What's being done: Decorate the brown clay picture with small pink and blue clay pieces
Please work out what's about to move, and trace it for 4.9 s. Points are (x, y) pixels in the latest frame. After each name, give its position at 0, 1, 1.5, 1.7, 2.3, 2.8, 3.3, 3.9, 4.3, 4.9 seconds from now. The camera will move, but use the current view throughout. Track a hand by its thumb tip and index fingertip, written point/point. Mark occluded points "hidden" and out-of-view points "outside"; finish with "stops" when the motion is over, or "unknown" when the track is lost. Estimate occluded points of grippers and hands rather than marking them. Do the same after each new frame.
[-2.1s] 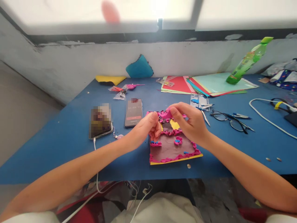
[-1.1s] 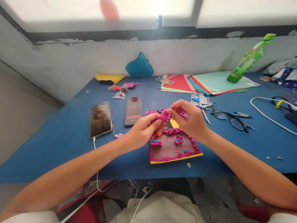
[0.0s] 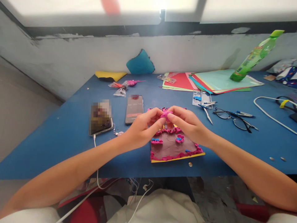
pink clay lump: (166, 115) (165, 116) (167, 114) (169, 115) (164, 115) (165, 114) (164, 116) (164, 115) (165, 117) (165, 122)
left hand: (167, 119)/(167, 123) (168, 120)/(166, 121) (169, 118)/(166, 112) (170, 120)/(165, 114) (171, 117)/(164, 117) (167, 116)/(164, 116) (162, 118)/(164, 117) (160, 119)/(166, 115) (162, 123)/(169, 115) (156, 127)/(168, 124)
right hand: (166, 115)/(168, 123) (164, 115)/(161, 114) (166, 120)/(170, 115) (166, 123)/(173, 117) (165, 112)/(165, 116) (167, 112)/(165, 114) (159, 124)/(168, 121) (163, 119)/(162, 114) (163, 121)/(161, 113) (164, 123)/(159, 122)

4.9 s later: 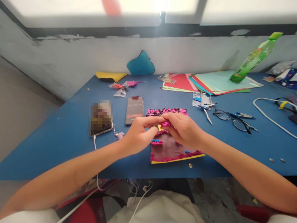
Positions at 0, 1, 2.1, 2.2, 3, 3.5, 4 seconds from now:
pink clay lump: (165, 123) (164, 120) (168, 125) (168, 124) (165, 127) (166, 126) (164, 130)
left hand: (156, 128)/(169, 125) (166, 115)/(170, 122) (166, 118)/(173, 136) (163, 114)/(173, 132) (165, 117)/(161, 138) (162, 111)/(174, 129) (166, 122)/(155, 142)
right hand: (165, 124)/(159, 123) (164, 121)/(157, 117) (166, 127)/(155, 126) (163, 128)/(153, 124) (161, 124)/(151, 122) (164, 118)/(150, 120) (162, 124)/(152, 119)

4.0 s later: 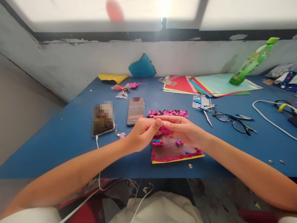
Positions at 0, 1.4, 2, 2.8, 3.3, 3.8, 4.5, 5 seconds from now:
pink clay lump: (165, 130) (170, 118) (169, 124) (162, 116) (163, 119) (166, 121) (168, 117) (173, 131)
left hand: (167, 122)/(156, 142) (164, 111)/(176, 128) (166, 116)/(180, 123) (169, 115)/(166, 118) (172, 118)/(166, 123) (175, 124)/(166, 128) (165, 122)/(161, 138) (175, 129)/(166, 142)
right hand: (163, 124)/(153, 119) (164, 121)/(159, 119) (167, 118)/(165, 126) (171, 116)/(167, 112) (161, 128)/(159, 112) (168, 119)/(166, 123) (167, 122)/(162, 117) (168, 120)/(173, 133)

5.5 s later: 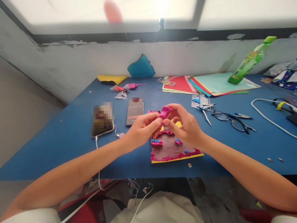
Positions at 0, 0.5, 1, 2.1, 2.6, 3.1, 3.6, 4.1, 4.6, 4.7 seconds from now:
pink clay lump: (165, 113) (168, 125) (167, 129) (165, 122) (164, 122) (153, 118) (154, 119) hidden hidden hidden
left hand: (166, 120)/(159, 130) (167, 129)/(163, 127) (165, 130)/(162, 136) (162, 124)/(159, 134) (170, 129)/(165, 130) (160, 119)/(160, 121) (162, 117)/(159, 125) (167, 121)/(159, 133) (166, 122)/(161, 132) (165, 122)/(152, 137)
right hand: (164, 121)/(164, 112) (165, 131)/(171, 138) (173, 124)/(173, 136) (169, 120)/(166, 127) (161, 133)/(170, 132) (197, 100)/(193, 97) (196, 101)/(195, 100) (197, 100)/(198, 101) (201, 91)/(199, 95) (203, 89)/(201, 95)

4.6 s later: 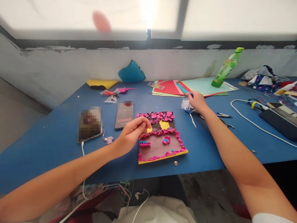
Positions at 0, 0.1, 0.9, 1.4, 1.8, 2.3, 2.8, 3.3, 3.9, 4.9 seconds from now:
blue clay lump: hidden hidden hidden (180, 90) (158, 111) (150, 120) (147, 120) (148, 120) (146, 122) hidden
left hand: (150, 122)/(147, 132) (148, 122)/(137, 138) (142, 131)/(141, 133) (141, 132)/(137, 134) (145, 124)/(149, 129) (152, 117)/(154, 134) (154, 121)/(147, 127) (153, 119)/(145, 128) (155, 121)/(150, 129) (153, 119)/(151, 124)
right hand: (186, 94)/(185, 97) (188, 92)/(187, 98) (185, 95)/(183, 94) (180, 94)/(176, 93) (153, 112)/(159, 115) (153, 122)/(154, 127) (151, 125)/(142, 116) (151, 123)/(149, 123) (147, 127)/(147, 121) (151, 121)/(148, 123)

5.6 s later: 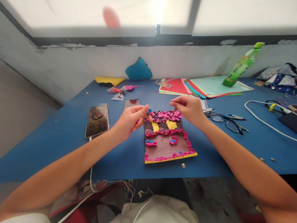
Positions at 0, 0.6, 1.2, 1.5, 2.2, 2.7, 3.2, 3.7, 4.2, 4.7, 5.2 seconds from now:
pink clay lump: hidden hidden hidden hidden hidden hidden hidden (135, 118) (134, 117) (135, 117) (129, 112)
blue clay lump: (149, 111) (154, 120) (158, 128) (156, 126) hidden hidden hidden (144, 106) (142, 105) (143, 106) (136, 98)
tiny blue clay piece: hidden hidden hidden (173, 110) (165, 113) (159, 115) stops
left hand: (155, 106)/(149, 116) (161, 120)/(156, 127) (159, 130)/(156, 130) (159, 129)/(154, 127) (157, 121)/(155, 125) (159, 115)/(157, 118) (162, 118)/(158, 124) (148, 100)/(145, 110) (146, 98)/(144, 109) (144, 100)/(145, 110) (135, 92)/(138, 102)
right hand: (169, 102)/(171, 105) (167, 106)/(175, 110) (161, 113)/(176, 111) (162, 117)/(165, 112) (165, 117)/(159, 116) (158, 118)/(156, 114) (161, 118)/(158, 124) (167, 103)/(169, 108) (167, 108)/(172, 111) (162, 114)/(175, 114) (166, 114)/(167, 111)

